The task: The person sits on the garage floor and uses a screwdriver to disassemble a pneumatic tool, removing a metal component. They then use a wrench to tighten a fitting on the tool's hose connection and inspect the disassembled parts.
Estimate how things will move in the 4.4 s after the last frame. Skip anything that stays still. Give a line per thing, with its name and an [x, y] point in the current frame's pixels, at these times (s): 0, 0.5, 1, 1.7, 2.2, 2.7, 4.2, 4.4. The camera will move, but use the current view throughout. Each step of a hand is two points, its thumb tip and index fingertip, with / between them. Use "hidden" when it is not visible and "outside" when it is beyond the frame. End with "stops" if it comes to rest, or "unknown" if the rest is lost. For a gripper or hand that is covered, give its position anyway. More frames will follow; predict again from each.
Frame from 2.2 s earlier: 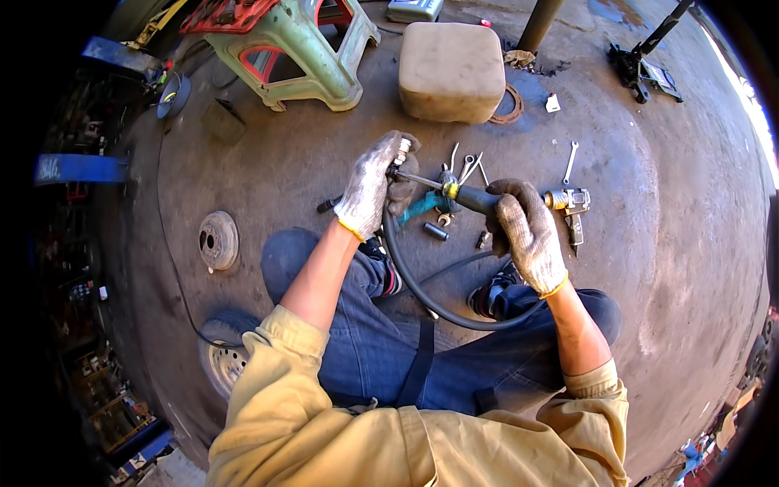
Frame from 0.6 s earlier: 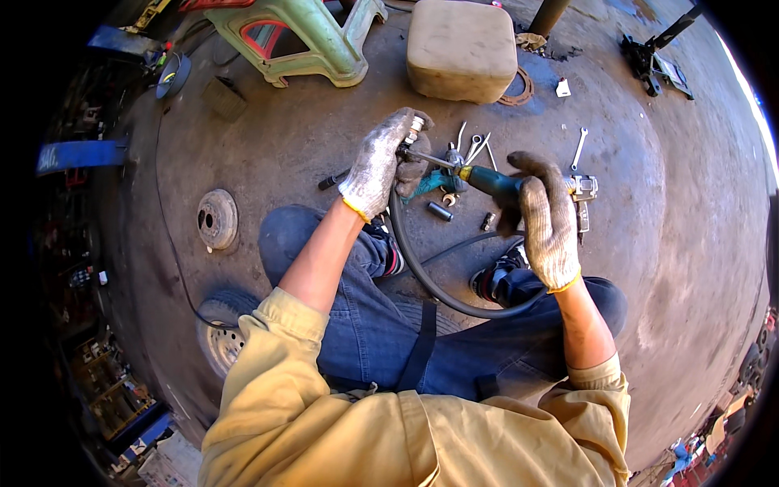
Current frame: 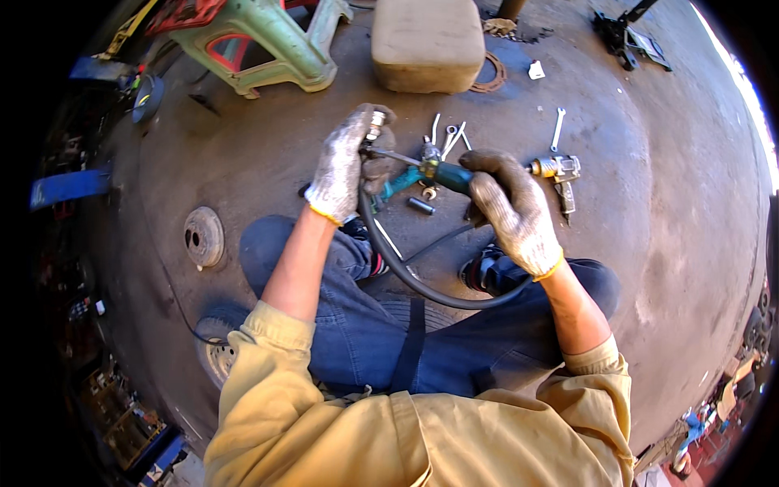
black air hose with metal coupler: [402, 273] [408, 258] [421, 242] [412, 250] [393, 269] [397, 276] stops
short screwdriver with yellow collar: [443, 173] [527, 101] [516, 166] [495, 158] stops
long green-handled screwdriver: [470, 146] [470, 146] [470, 146] [482, 152] [508, 226] [465, 293] [494, 239] [501, 236]
left hand: [369, 110]/[393, 121] [375, 117]/[383, 113] [407, 147]/[400, 134] [400, 123]/[418, 131] [367, 112]/[405, 121] [370, 115]/[400, 135] [380, 121]/[406, 139] [382, 121]/[408, 140]
right hand: [476, 184]/[470, 170] [540, 116]/[537, 111] [516, 171]/[523, 176] [477, 181]/[487, 188] [558, 228]/[554, 192] [530, 278]/[529, 245] [569, 274]/[568, 245] [581, 266]/[571, 240]

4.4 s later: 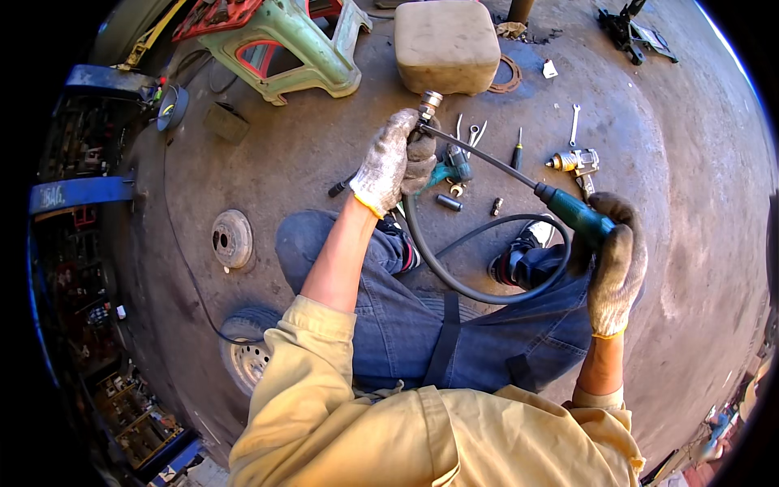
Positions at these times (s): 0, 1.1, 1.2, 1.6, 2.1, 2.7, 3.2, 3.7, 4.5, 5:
long green-handled screwdriver: [528, 183] [518, 187] [516, 187] [512, 187] [521, 189] [525, 187] [523, 187] [518, 195] [515, 204] [510, 192]
right hand: [604, 227]/[593, 208] [579, 244]/[592, 216] [574, 253]/[591, 221] [576, 246]/[587, 214] [585, 245]/[602, 213] [595, 247]/[609, 202] [587, 246]/[597, 202] [586, 261]/[571, 206] [578, 267]/[566, 214] [590, 265]/[570, 221]

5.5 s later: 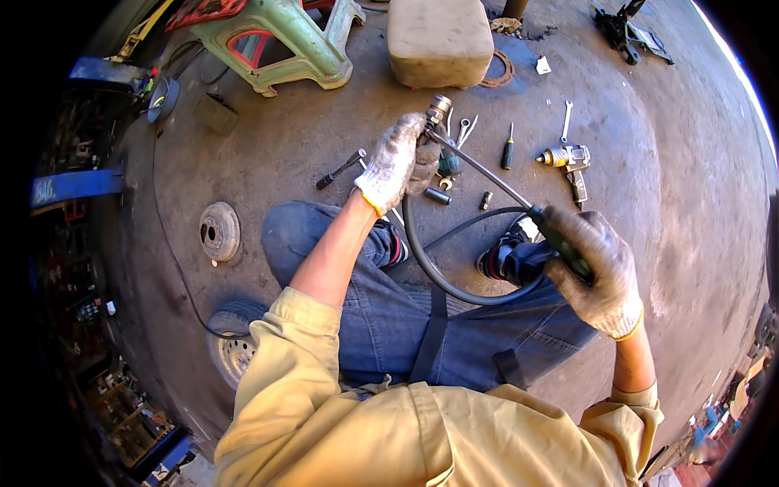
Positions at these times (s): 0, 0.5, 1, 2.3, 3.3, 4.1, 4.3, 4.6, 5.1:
black air hose with metal coupler: [426, 264] [426, 266] [428, 263] [443, 248] [440, 249] [448, 231] [446, 222] [458, 142] [455, 142]
long green-handled screwdriver: [519, 200] [525, 191] [529, 85] [558, 53] [564, 54] [487, 198] [481, 203] [488, 243] [488, 243]
left hand: [420, 117]/[441, 138] [414, 122]/[436, 142] [442, 108]/[464, 146] [475, 85]/[496, 126] [486, 90]/[502, 125] [425, 75]/[450, 98] [433, 80]/[459, 100] [431, 84]/[460, 98] [444, 79]/[447, 104]
right hand: [561, 264]/[557, 213] [577, 244]/[552, 197] [517, 134]/[516, 111] [511, 85]/[509, 79] [516, 81]/[513, 81] [482, 211]/[489, 210] [479, 202]/[484, 199] [467, 158]/[456, 157] [454, 158]/[469, 156]

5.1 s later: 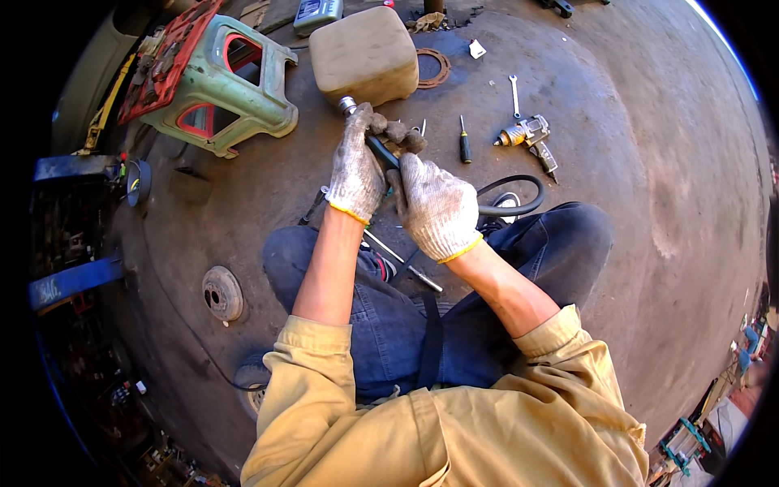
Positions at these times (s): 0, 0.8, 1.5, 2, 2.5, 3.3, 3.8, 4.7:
black air hose with metal coupler: [392, 161] [386, 118] [469, 201] [390, 165] [430, 167] [439, 159] [459, 151] [374, 189]
left hand: [365, 107]/[374, 128] [401, 121]/[421, 134] [369, 111]/[380, 113] [263, 127]/[271, 131] [423, 171]/[431, 139] [470, 174]/[439, 131] [484, 184]/[449, 122] [339, 148]/[339, 134]
right hand: [396, 175]/[409, 168] [409, 157]/[417, 149] [388, 183]/[394, 171] [453, 166]/[463, 164] [444, 167]/[450, 155] [452, 170]/[450, 153] [506, 145]/[471, 121] [385, 214]/[388, 188]

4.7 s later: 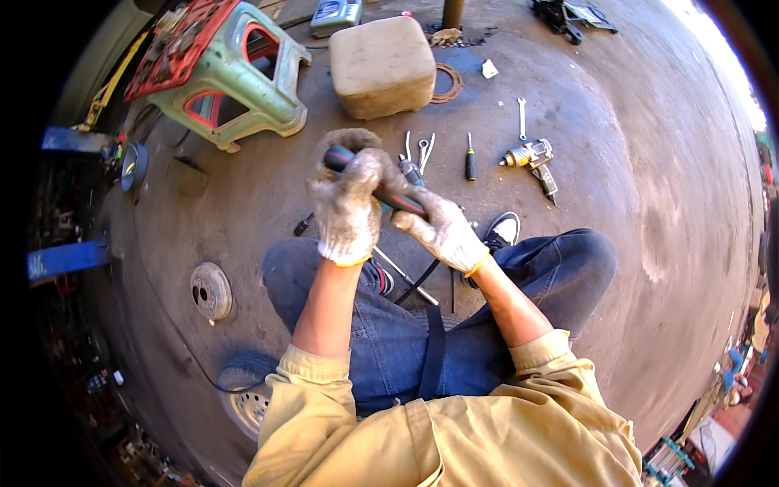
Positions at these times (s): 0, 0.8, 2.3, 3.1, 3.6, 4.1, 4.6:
black air hose with metal coupler: [392, 197] [358, 203] [323, 279] [317, 297] [320, 287] [320, 291] [329, 297]
left hand: [369, 151]/[367, 137] [231, 134]/[239, 125] [294, 216]/[291, 211] [276, 216]/[266, 212] [288, 223]/[281, 215] [333, 332]/[325, 332] [341, 319]/[340, 340]
right hand: [398, 224]/[400, 198] [427, 221]/[433, 209] [367, 295]/[385, 282] [374, 346]/[392, 331] [386, 278]/[390, 272] [363, 236]/[363, 226] [374, 278]/[378, 271]

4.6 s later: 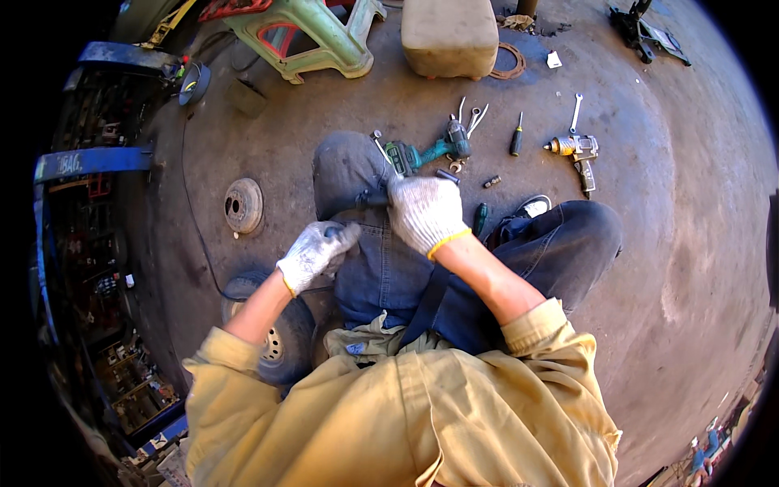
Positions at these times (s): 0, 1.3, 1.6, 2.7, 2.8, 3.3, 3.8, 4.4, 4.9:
black air hose with metal coupler: [351, 207] [301, 151] [301, 159] [253, 136] [271, 184] [296, 205] [313, 191] [341, 196] [347, 196]
left hand: [355, 228]/[348, 251] [296, 134]/[293, 140] [287, 132]/[281, 142] [256, 152]/[268, 140] [272, 156]/[281, 149] [290, 152]/[288, 156] [289, 133]/[282, 143] [317, 149]/[314, 161] [328, 143]/[322, 160]
right hand: [396, 201]/[402, 197] [293, 163]/[302, 181] [299, 177]/[304, 178] [277, 219]/[268, 221] [273, 206]/[290, 212] [298, 209]/[309, 222] [329, 200]/[331, 189] [360, 246]/[359, 215] [378, 225]/[365, 213]

